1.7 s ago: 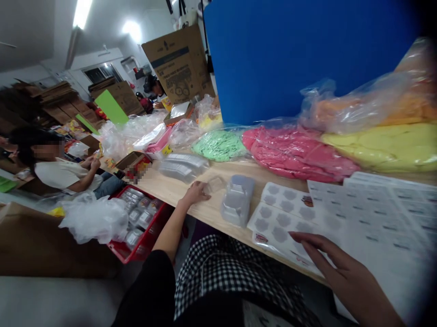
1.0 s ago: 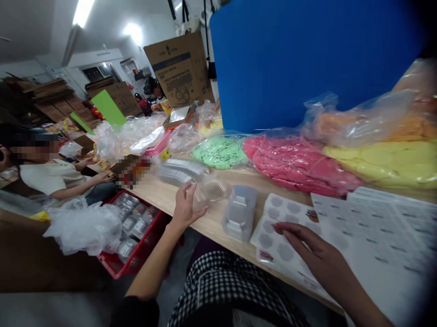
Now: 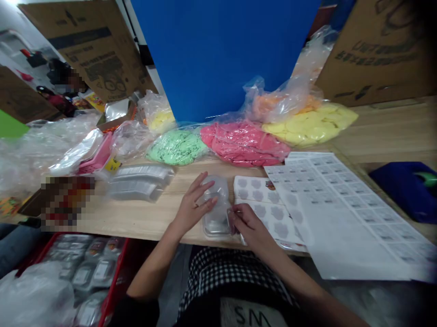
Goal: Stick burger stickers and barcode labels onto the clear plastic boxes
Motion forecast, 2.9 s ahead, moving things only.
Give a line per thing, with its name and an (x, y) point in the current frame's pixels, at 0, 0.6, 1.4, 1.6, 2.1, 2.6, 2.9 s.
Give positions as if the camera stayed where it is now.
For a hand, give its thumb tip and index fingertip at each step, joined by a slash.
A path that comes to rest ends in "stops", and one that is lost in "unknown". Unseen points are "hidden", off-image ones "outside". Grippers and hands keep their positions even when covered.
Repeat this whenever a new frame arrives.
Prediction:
clear plastic clamshell box: (217, 212) (217, 203) stops
white barcode label sheet: (318, 223) (318, 223) (315, 219) (329, 238) (328, 238) (320, 226) (321, 236)
small barcode label: hidden hidden hidden hidden hidden (337, 185) (295, 197)
left hand: (217, 201)/(217, 184) (214, 189)/(214, 173) (320, 203)/(301, 189) (330, 216)/(317, 206) (324, 213)/(317, 205) (300, 204)/(287, 182) (299, 210)/(303, 194)
right hand: (229, 212)/(230, 214) (276, 206)/(276, 196) (341, 238)/(326, 217) (355, 229)/(338, 215) (322, 207)/(310, 203) (351, 188)/(340, 190) (304, 198)/(296, 195)

